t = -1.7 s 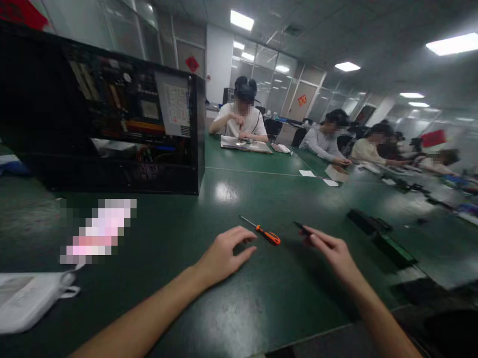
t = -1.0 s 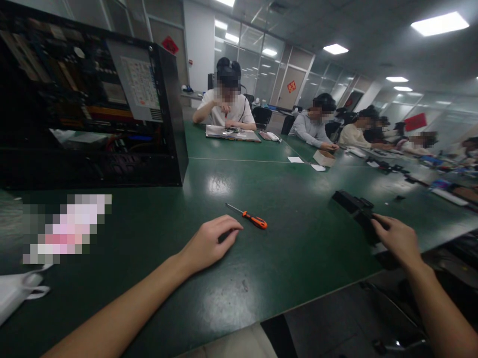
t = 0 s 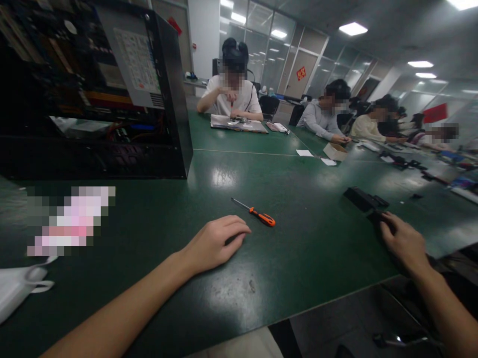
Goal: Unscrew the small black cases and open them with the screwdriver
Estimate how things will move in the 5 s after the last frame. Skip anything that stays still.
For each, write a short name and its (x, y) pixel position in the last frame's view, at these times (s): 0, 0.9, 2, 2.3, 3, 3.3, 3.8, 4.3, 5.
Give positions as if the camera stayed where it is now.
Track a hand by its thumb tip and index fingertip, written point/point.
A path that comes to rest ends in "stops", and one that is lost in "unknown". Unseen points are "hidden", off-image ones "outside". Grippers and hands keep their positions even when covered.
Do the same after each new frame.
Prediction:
orange and black screwdriver: (258, 215) (258, 215) (258, 215) (258, 215) (256, 213) (255, 212) (259, 212) (268, 196) (278, 199)
small black case with green circuit board: (358, 201) (358, 201) (358, 201) (358, 201) (237, 226) (239, 223) (239, 227) (244, 225) (248, 228)
flat black case lid: (359, 197) (359, 197) (359, 197) (359, 197) (237, 221) (240, 220) (239, 222) (244, 221) (247, 225)
flat black case lid: (382, 220) (392, 226) (386, 220) (380, 221) stops
left hand: (243, 236)/(252, 235) (241, 234)/(249, 232) (240, 233)/(248, 233) (239, 233)/(248, 233) (236, 224)/(239, 203) (238, 226)/(240, 209) (239, 229)/(243, 215) (252, 225)/(250, 215) (255, 231)/(254, 217)
right hand: (378, 223)/(380, 215) (385, 215)/(388, 210) (376, 203)/(381, 197) (357, 197)/(364, 196) (243, 235)/(236, 214) (257, 216)/(254, 210) (265, 216)/(258, 213) (270, 197)/(267, 193) (285, 193)/(284, 179)

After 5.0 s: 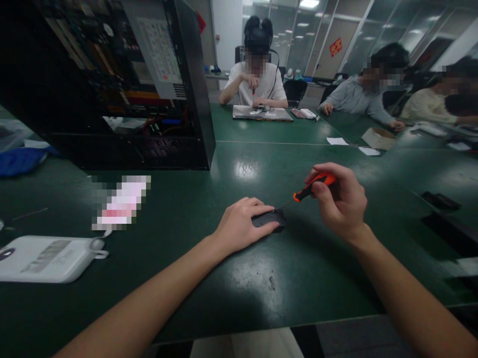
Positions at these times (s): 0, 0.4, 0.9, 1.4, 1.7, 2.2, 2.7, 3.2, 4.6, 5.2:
orange and black screwdriver: (305, 192) (296, 178) (271, 172) (277, 171) (281, 187) (284, 190) (288, 194) (287, 190) (272, 203) (273, 201)
small black case with green circuit board: (269, 221) (266, 222) (266, 222) (265, 223) (265, 226) (264, 223) (263, 224) (263, 223) (262, 225) (259, 224)
flat black case lid: (268, 217) (266, 218) (266, 219) (264, 218) (264, 221) (263, 219) (263, 220) (263, 219) (259, 220) (254, 221)
left hand: (277, 224)/(276, 210) (277, 224)/(277, 209) (274, 224)/(273, 210) (268, 227)/(270, 210) (269, 229)/(269, 212) (269, 232)/(269, 213) (268, 233)/(270, 213) (266, 232)/(268, 212) (266, 230)/(266, 216) (266, 230)/(266, 216)
right hand: (313, 185)/(314, 167) (294, 164)/(298, 158) (256, 156)/(267, 151) (265, 158)/(276, 153) (276, 181)/(277, 179) (283, 192)/(277, 195) (289, 196)/(276, 197) (288, 193)/(288, 194) (269, 205)/(265, 209) (267, 205)/(265, 206)

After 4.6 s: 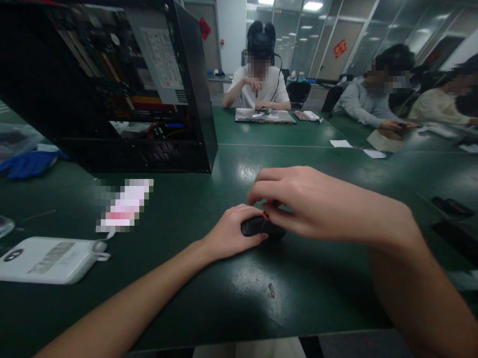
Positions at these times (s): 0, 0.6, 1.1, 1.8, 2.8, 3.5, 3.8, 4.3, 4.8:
orange and black screwdriver: (270, 210) (271, 208) (268, 209) (310, 213) (305, 214) (302, 214) (300, 218) (300, 223) (300, 213)
small black case with green circuit board: (263, 230) (259, 229) (262, 229) (260, 232) (261, 241) (261, 251) (261, 256) (261, 249) (257, 232)
flat black case lid: (259, 225) (254, 226) (257, 225) (259, 227) (262, 237) (263, 247) (263, 252) (263, 246) (258, 228)
left hand: (266, 235)/(266, 221) (266, 235)/(267, 221) (265, 235)/(267, 220) (262, 240)/(268, 220) (271, 254)/(278, 232) (267, 266)/(278, 245) (267, 271)/(278, 250) (267, 264)/(278, 243) (266, 241)/(268, 222)
right hand: (267, 212)/(263, 216) (266, 212)/(263, 213) (263, 211)/(257, 214) (311, 220)/(300, 220) (306, 221)/(293, 219) (304, 222)/(291, 220) (305, 225)/(293, 223) (302, 232)/(291, 228) (300, 221)/(292, 218)

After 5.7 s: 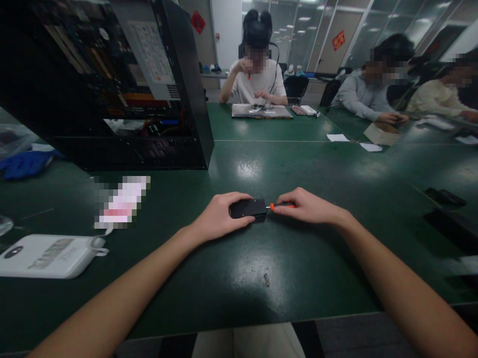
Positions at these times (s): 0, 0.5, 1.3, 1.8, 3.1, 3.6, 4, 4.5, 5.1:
orange and black screwdriver: (278, 207) (274, 208) (280, 206) (287, 202) (273, 211) (279, 194) (265, 198) (270, 211) (270, 211)
small black case with green circuit board: (249, 212) (248, 205) (250, 208) (250, 207) (250, 208) (249, 209) (249, 209) (242, 213) (425, 171)
flat black case lid: (249, 207) (247, 200) (248, 203) (249, 202) (248, 201) (231, 192) (236, 196) (232, 198) (234, 192)
left hand: (253, 218)/(253, 201) (252, 211)/(250, 197) (251, 216)/(251, 198) (252, 216)/(251, 197) (251, 214)/(251, 194) (227, 185)/(232, 188) (227, 192)/(227, 192) (224, 193)/(224, 196) (231, 189)/(233, 187)
right hand: (274, 210)/(280, 216) (268, 214)/(277, 218) (274, 213)/(283, 213) (279, 213)/(293, 211) (266, 218)/(274, 219) (276, 198)/(280, 201) (271, 201)/(271, 200) (252, 221)/(244, 202) (416, 174)/(433, 168)

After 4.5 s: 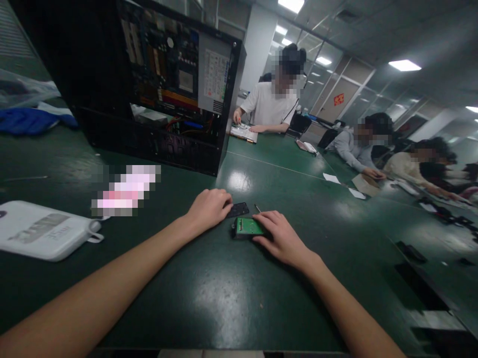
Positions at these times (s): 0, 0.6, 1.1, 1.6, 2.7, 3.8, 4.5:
small black case with green circuit board: (249, 228) (402, 226) (389, 240) stops
flat black case lid: (237, 210) (244, 205) (259, 215) (263, 214) (389, 234) (385, 233) (382, 231)
left hand: (231, 204)/(230, 206) (241, 202)/(243, 200) (249, 211)/(252, 204) (258, 218)/(260, 215) (255, 215)/(260, 218) (256, 220)/(261, 223) (259, 223)/(265, 227)
right hand: (256, 237)/(252, 217) (394, 226)/(406, 224) (348, 216)/(350, 216) (279, 219)/(263, 215) (390, 237)/(390, 234) (389, 237)/(388, 235) (381, 239)/(386, 236)

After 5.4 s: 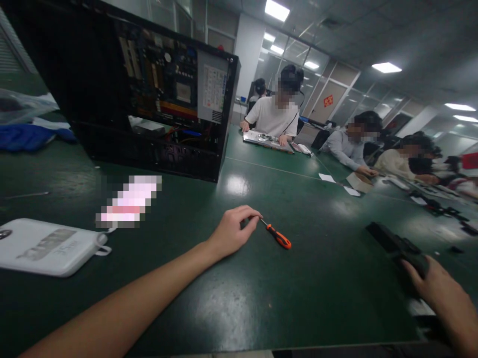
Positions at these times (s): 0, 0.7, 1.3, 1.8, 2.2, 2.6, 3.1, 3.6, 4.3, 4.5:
orange and black screwdriver: (276, 234) (276, 234) (278, 226) (296, 217) (285, 207) (279, 207) (281, 204) (286, 204) (276, 217) (274, 218)
left hand: (257, 217)/(264, 221) (261, 226)/(265, 214) (266, 248)/(269, 234) (266, 247)/(268, 233) (266, 247)/(268, 233) (267, 245)/(268, 231) (261, 242)/(264, 230) (261, 245)/(263, 230) (260, 246)/(261, 231) (261, 246)/(261, 234)

